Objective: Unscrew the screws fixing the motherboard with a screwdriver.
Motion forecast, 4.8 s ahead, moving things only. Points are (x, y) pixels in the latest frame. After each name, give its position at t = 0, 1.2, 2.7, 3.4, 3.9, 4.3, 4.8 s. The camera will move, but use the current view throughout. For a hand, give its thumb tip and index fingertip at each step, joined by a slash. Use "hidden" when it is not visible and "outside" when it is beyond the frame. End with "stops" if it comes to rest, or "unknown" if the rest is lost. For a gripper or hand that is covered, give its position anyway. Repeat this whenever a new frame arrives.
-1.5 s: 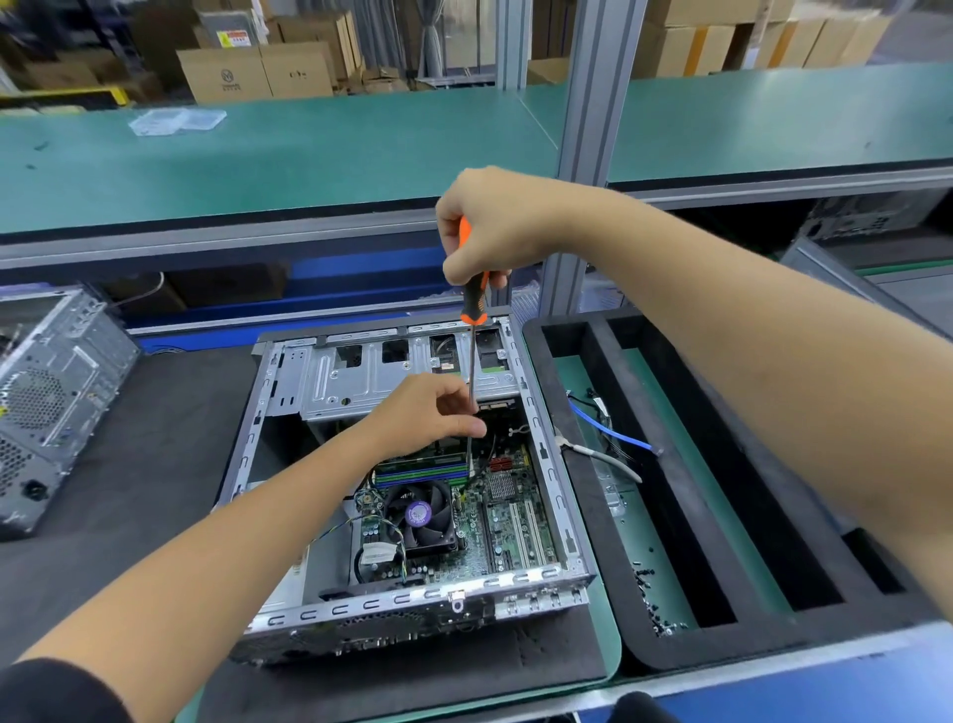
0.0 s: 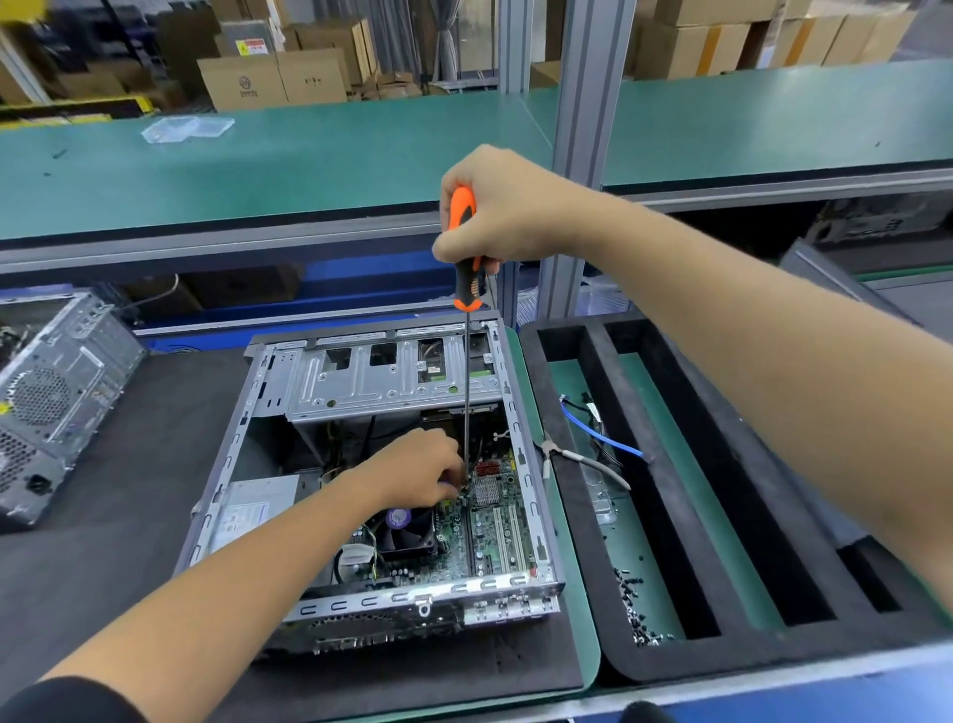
long screwdriver with orange and black handle: (468, 298) (449, 339) (469, 296) (499, 247) (628, 263) (662, 325) (575, 191)
left hand: (462, 491)/(446, 484) (438, 476)/(440, 485) (467, 478)/(463, 478) (487, 413)/(488, 418) (618, 413)/(628, 414) (645, 475)/(646, 476) (578, 361)/(567, 378)
right hand: (442, 245)/(457, 234) (421, 301)/(436, 288) (446, 241)/(460, 232) (470, 175)/(480, 165) (595, 186)/(612, 168) (635, 268)/(659, 252) (536, 96)/(590, 85)

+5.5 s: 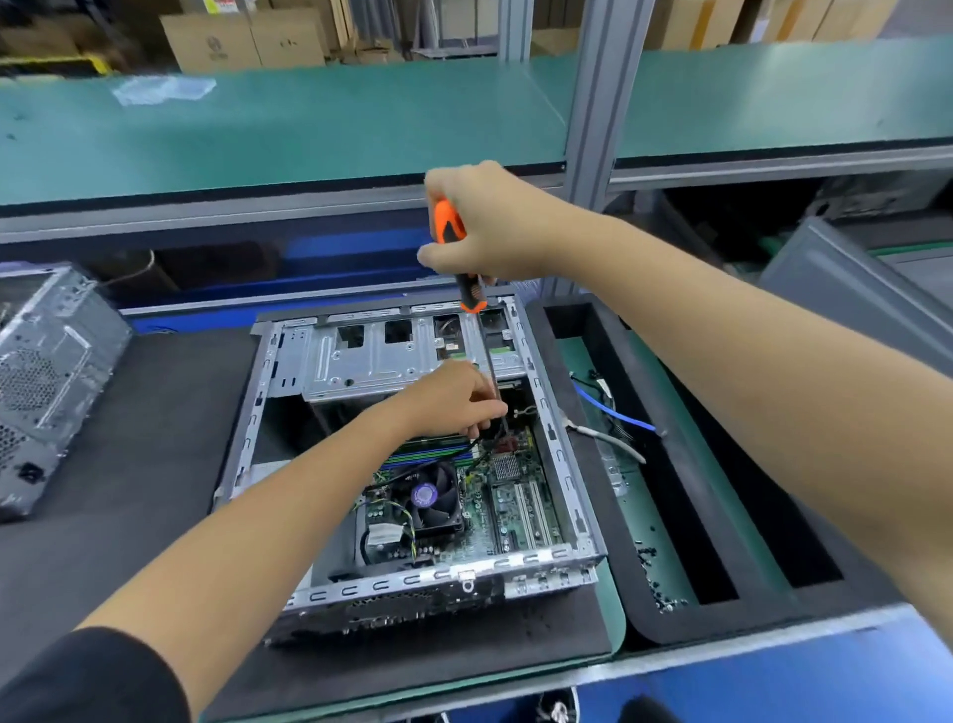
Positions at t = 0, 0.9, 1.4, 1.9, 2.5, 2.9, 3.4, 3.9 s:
long screwdriver with orange and black handle: (474, 304) (521, 318) (529, 321) (528, 323) (529, 324) (532, 324) (526, 326) (537, 325)
left hand: (503, 402)/(493, 421) (526, 386)/(504, 407) (531, 388)/(509, 409) (532, 388)/(509, 406) (533, 388)/(506, 407) (532, 388)/(506, 410) (534, 394)/(514, 407) (541, 375)/(546, 377)
right hand: (419, 248)/(449, 226) (483, 266)/(508, 249) (491, 270)/(515, 251) (488, 272)/(512, 251) (488, 270)/(510, 251) (490, 282)/(524, 256) (491, 284)/(534, 283) (482, 279)/(520, 276)

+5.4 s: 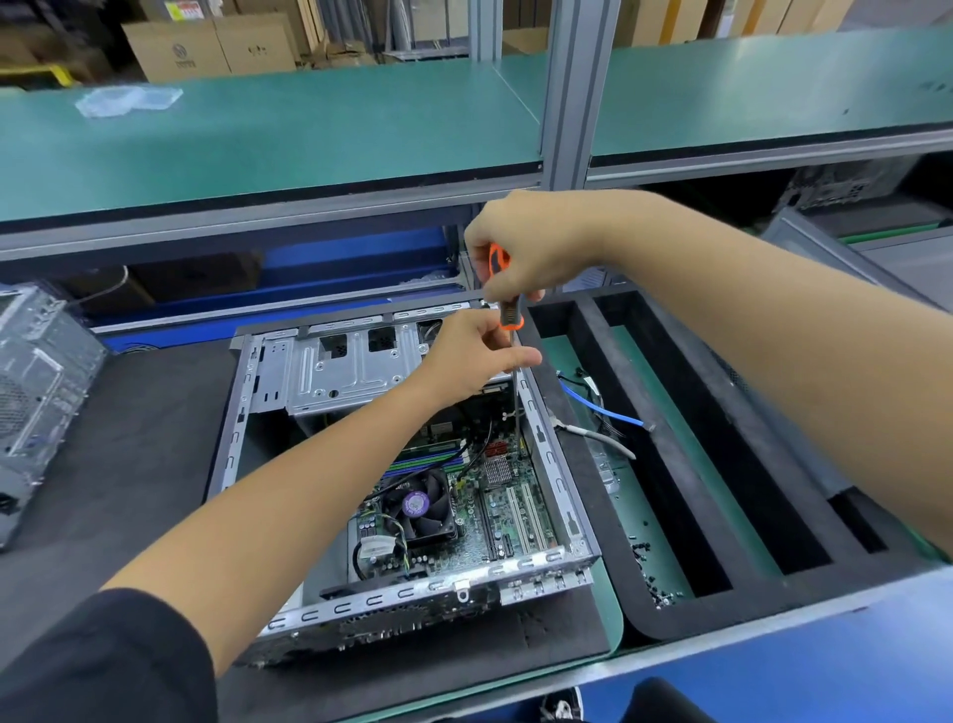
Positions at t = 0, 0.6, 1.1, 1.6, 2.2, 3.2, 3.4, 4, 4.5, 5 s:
long screwdriver with orange and black handle: (511, 322) (517, 324) (513, 324) (511, 324) (500, 327) (485, 292) (487, 273) (498, 255) (585, 110) (726, 213)
left hand: (536, 354)/(502, 358) (534, 365)/(505, 371) (512, 360)/(531, 364) (533, 367)/(504, 372) (517, 369)/(520, 373) (484, 423)/(485, 413) (477, 439)/(479, 423) (490, 456)/(485, 453) (545, 380)/(536, 392) (631, 443)/(627, 447)
right hand: (482, 288)/(495, 277) (466, 274)/(500, 271) (503, 312)/(477, 281) (467, 286)/(495, 271) (457, 295)/(468, 263) (457, 242)/(464, 222) (457, 214)/(467, 192) (473, 186)/(484, 166) outside (716, 108)/(756, 117)

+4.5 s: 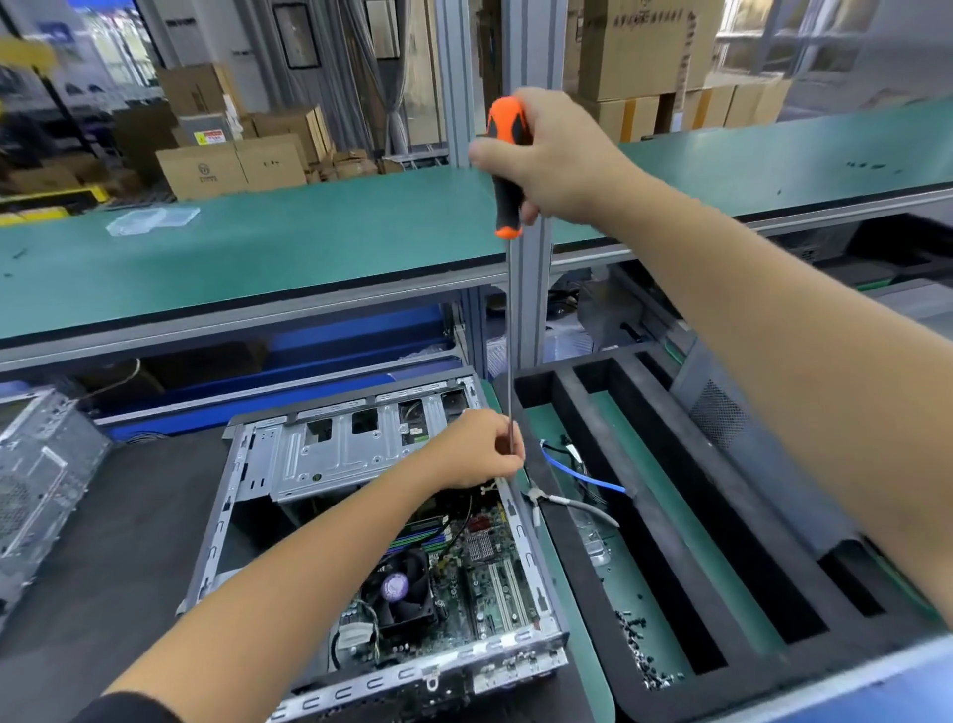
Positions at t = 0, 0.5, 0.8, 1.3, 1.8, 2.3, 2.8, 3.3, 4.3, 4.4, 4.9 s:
long screwdriver with orange and black handle: (508, 233) (645, 301) (666, 328) (593, 258) (331, 312) (311, 388) (364, 373) (378, 385) (309, 419) (305, 421) (287, 401)
left hand: (513, 454)/(506, 466) (605, 511)/(602, 515) (641, 520)/(632, 522) (602, 475)/(593, 478) (423, 524)/(410, 529) (397, 584)/(386, 542) (376, 480)/(361, 502) (400, 551)/(398, 542) (356, 633)/(351, 635) (360, 608)/(346, 606) (341, 496)/(337, 505)
right hand: (472, 139)/(503, 140) (621, 222)/(654, 226) (642, 254)/(671, 257) (561, 165)/(592, 174) (268, 217)/(308, 218) (255, 312)/(290, 307) (314, 303)/(344, 297) (329, 327)/(349, 317) (247, 366)/(271, 353) (243, 364)/(266, 353) (226, 336)/(254, 328)

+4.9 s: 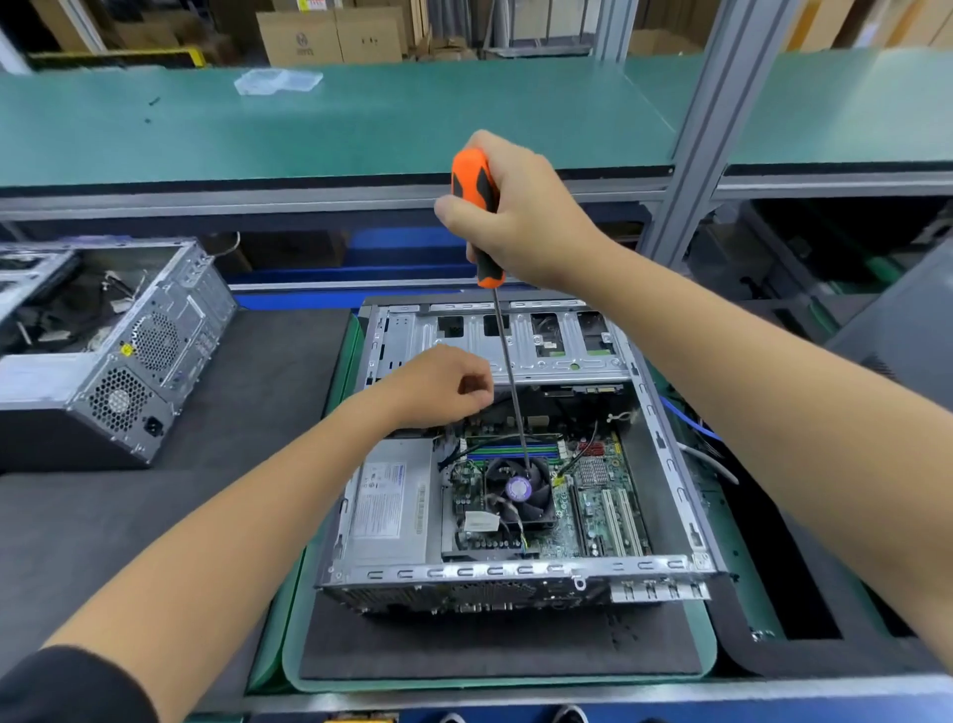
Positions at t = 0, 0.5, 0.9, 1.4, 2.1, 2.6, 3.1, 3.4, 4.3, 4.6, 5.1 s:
long screwdriver with orange and black handle: (490, 280) (568, 297) (557, 298) (539, 335) (526, 360) (521, 357) (516, 356) (476, 351) (399, 333) (460, 280) (530, 323)
open computer case with motherboard and fan: (509, 456) (509, 456) (508, 457) (509, 454) (508, 453) (506, 453) (502, 448) (473, 445) (412, 439) (407, 436) (423, 436)
left hand: (489, 393)/(487, 401) (489, 354)/(480, 335) (521, 390)/(505, 335) (537, 391)/(502, 346) (529, 392)/(498, 354) (522, 393)/(497, 351) (508, 390)/(488, 349) (473, 386)/(441, 353) (410, 353)/(352, 362) (369, 313)/(352, 300) (345, 310)/(324, 314)
right hand: (445, 196)/(473, 192) (510, 239)/(527, 241) (563, 311)/(566, 297) (513, 367)/(536, 323) (554, 401)/(528, 345) (528, 393)/(519, 344) (524, 383)/(506, 341) (488, 378)/(459, 337) (417, 364)/(385, 329) (467, 280)/(468, 283) (549, 338)/(544, 341)

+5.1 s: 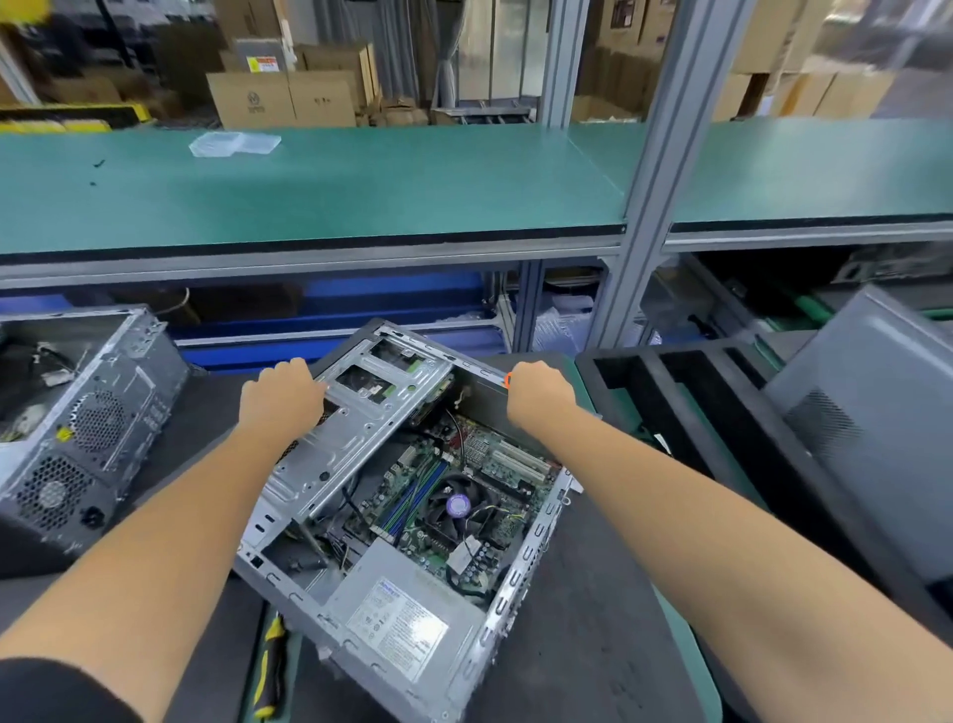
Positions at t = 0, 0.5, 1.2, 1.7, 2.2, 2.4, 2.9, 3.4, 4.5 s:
long screwdriver with orange and black handle: (509, 382) (505, 375) (501, 375) (491, 341) (491, 348) (485, 338) (569, 213) (623, 164) (575, 221)
open computer case with motherboard and fan: (410, 510) (409, 510) (415, 505) (442, 489) (473, 500) (469, 494) stops
left hand: (317, 378)/(294, 382) (312, 391)/(292, 393) (309, 390)/(284, 393) (284, 418)/(257, 403) (322, 460)/(318, 473) (321, 450)/(309, 457) (517, 399)/(519, 404) (573, 419)/(566, 437) (562, 363)/(559, 354)
right hand: (529, 396)/(524, 399) (533, 397)/(521, 392) (536, 391)/(521, 380) (520, 344)/(502, 337) (518, 349)/(504, 342) (502, 346)/(496, 333) (537, 218)/(578, 218) (577, 151)/(613, 170) (542, 199)/(576, 214)

